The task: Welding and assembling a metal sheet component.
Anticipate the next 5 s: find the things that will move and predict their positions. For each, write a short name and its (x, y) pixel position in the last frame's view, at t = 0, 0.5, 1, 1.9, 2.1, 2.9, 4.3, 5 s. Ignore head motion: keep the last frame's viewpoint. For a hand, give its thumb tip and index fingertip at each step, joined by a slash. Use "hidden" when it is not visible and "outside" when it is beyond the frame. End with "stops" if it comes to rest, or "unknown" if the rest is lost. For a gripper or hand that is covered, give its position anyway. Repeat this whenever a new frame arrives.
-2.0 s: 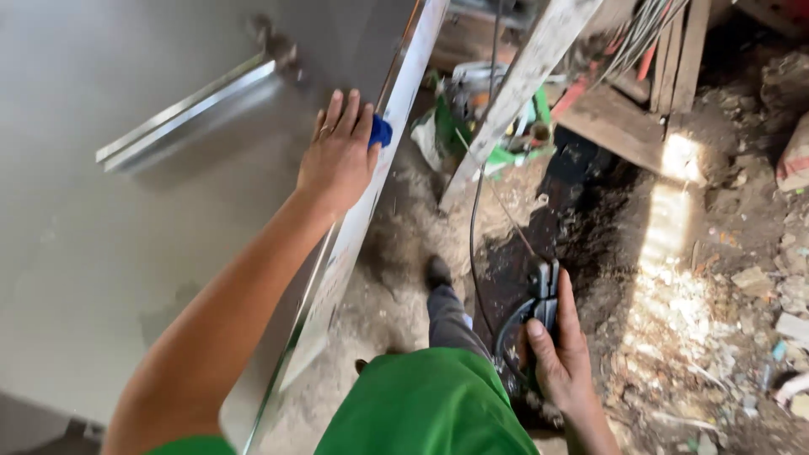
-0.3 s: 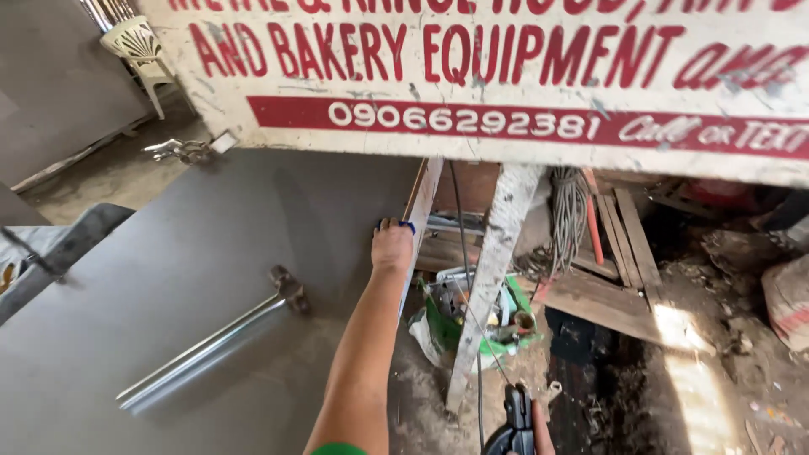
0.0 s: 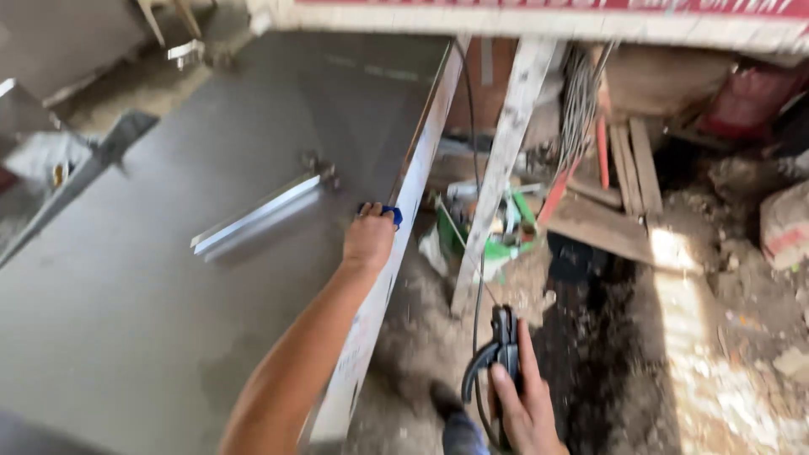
blue cloth: (388, 214) (320, 403) (391, 203) (381, 277) (349, 347) (247, 326) (239, 334) (239, 334)
black welding electrode holder with rod: (503, 351) (508, 373) (516, 355) (522, 354) (521, 372) (534, 369) (493, 348) (503, 359)
left hand: (392, 230)/(386, 222) (330, 424)/(323, 399) (395, 214)/(387, 208) (385, 288)/(379, 277) (355, 362)/(350, 346) (246, 334)/(227, 326) (172, 359)/(154, 375) (66, 397)/(76, 384)
right hand: (498, 370)/(526, 322) (502, 392)/(527, 341) (510, 377)/(537, 334) (514, 370)/(539, 327) (511, 385)/(535, 336) (531, 396)/(548, 339) (493, 368)/(506, 312) (499, 380)/(512, 319)

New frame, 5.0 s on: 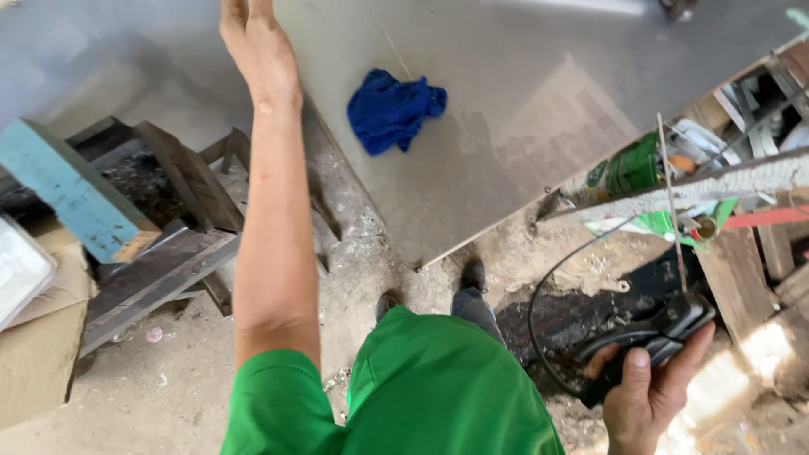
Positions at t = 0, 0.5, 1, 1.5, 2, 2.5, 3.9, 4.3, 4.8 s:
black welding electrode holder with rod: (657, 341) (661, 333) (642, 340) (639, 345) (633, 335) (600, 326) (321, 425) (305, 375) (300, 365)
left hand: outside (421, 219)/(377, 179) (458, 241)/(432, 192) (461, 216)/(439, 161) (441, 199)/(413, 148) (430, 192)/(399, 143) (446, 167)/(441, 134) (453, 180)/(453, 151) (453, 160)/(451, 147)
right hand: (638, 352)/(708, 325) (643, 343)/(715, 323) (629, 346)/(708, 323) (621, 355)/(684, 333) (614, 347)/(676, 325) (582, 338)/(639, 308) (297, 428)/(357, 435) (281, 379)/(329, 390) (280, 365)/(337, 373)

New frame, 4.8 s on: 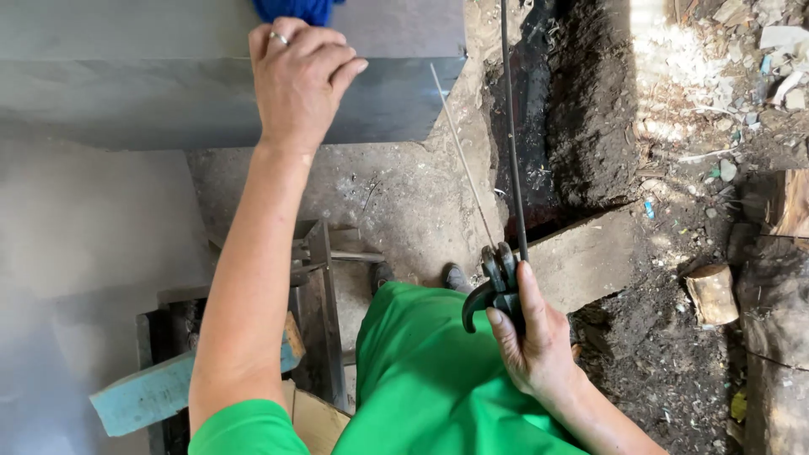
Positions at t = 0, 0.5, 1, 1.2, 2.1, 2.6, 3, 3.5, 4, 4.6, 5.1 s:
black welding electrode holder with rod: (503, 293) (488, 283) (482, 276) (484, 276) (497, 289) (487, 291) (485, 286) stops
left hand: (363, 68)/(348, 63) (384, 64)/(376, 60) (385, 64)/(376, 63) (382, 71)/(375, 63) (365, 75)/(359, 68) (366, 76)/(356, 71) (363, 74)/(355, 68) (352, 76)/(345, 69) (349, 76)/(341, 71) (349, 76)/(337, 73) (344, 77)/(335, 73)
right hand: (493, 312)/(528, 263) (480, 305)/(512, 254) (473, 301)/(505, 247) (473, 301)/(505, 248) (487, 313)/(524, 261) (479, 315)/(511, 261) (478, 311)/(508, 258) (474, 306)/(504, 251) (473, 308)/(503, 253) (478, 310)/(508, 255) (480, 308)/(510, 253)

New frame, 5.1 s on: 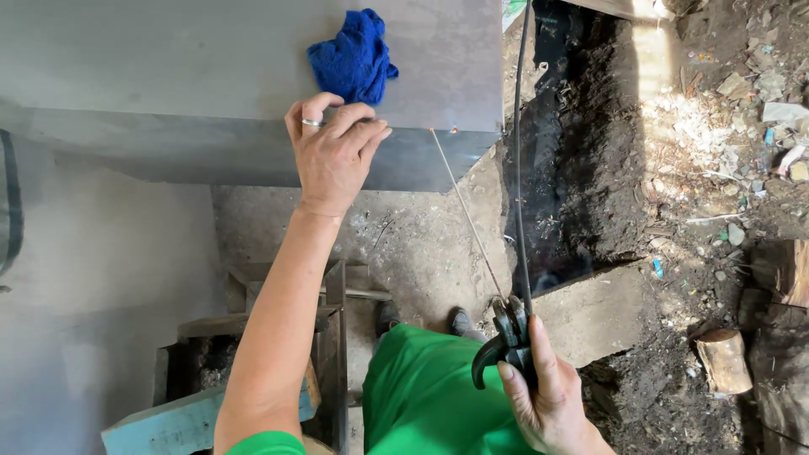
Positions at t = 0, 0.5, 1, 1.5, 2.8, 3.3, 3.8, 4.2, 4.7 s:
black welding electrode holder with rod: (513, 344) (510, 340) (507, 331) (513, 335) (504, 338) (498, 340) (492, 334) (494, 337) (504, 334)
left hand: (388, 133)/(380, 129) (396, 132)/(369, 132) (392, 129)/(370, 132) (387, 137)/(374, 127) (384, 135)/(375, 130) (381, 133)/(372, 127) (378, 131)/(369, 125) stops
right hand: (504, 368)/(540, 317) (502, 367)/(534, 317) (500, 359)/(530, 307) (505, 361)/(536, 310) (498, 364)/(527, 314) (491, 363)/(520, 313) (486, 357)/(514, 309) (485, 359)/(515, 310) (494, 357)/(528, 309)

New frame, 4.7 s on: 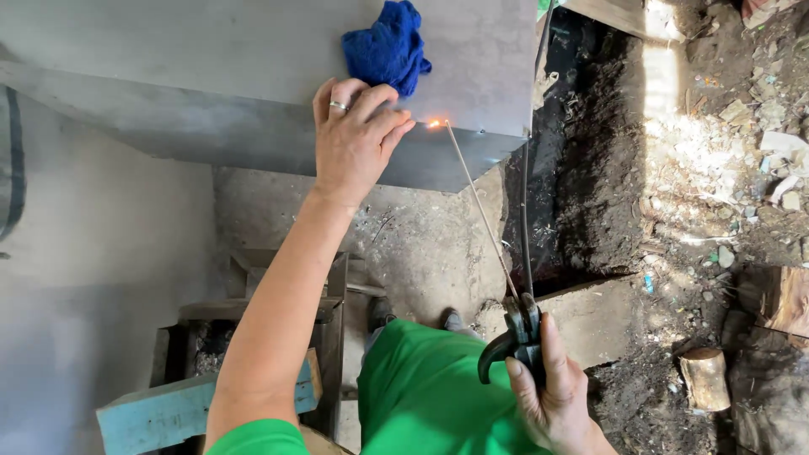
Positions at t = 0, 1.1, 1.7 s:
blue cloth: (386, 51) (462, 67) (339, 105)
black welding electrode holder with rod: (525, 340) (658, 262) (646, 251)
left hand: (412, 126)/(402, 120) (421, 104)/(439, 82) (332, 110)/(334, 88)
right hand: (513, 363)/(553, 316) (639, 282)/(697, 241) (639, 269)/(689, 218)

